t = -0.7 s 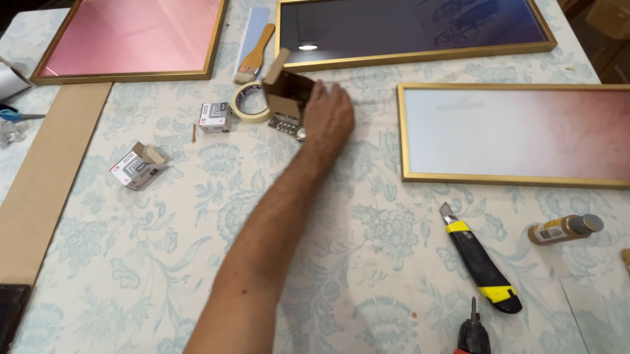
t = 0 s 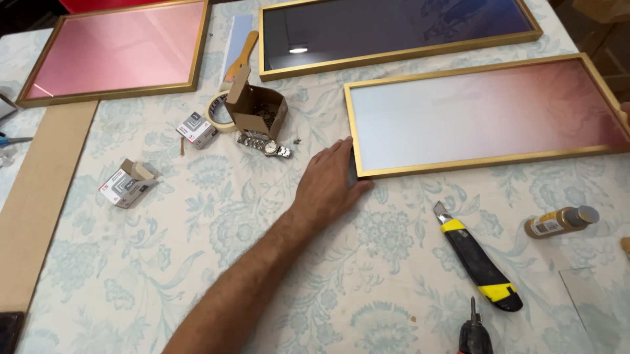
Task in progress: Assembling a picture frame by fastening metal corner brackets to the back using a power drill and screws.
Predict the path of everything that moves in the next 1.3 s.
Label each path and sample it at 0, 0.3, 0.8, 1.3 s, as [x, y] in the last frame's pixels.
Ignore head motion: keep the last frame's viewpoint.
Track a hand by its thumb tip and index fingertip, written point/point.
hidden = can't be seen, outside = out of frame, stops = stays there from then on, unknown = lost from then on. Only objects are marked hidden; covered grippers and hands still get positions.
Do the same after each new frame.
gold picture frame with white-to-red gradient: [482, 116] [464, 102] [456, 98] [440, 108]
left hand: [375, 180]/[351, 140] [355, 161]/[345, 137] [344, 157]/[336, 130] [342, 175]/[327, 143]

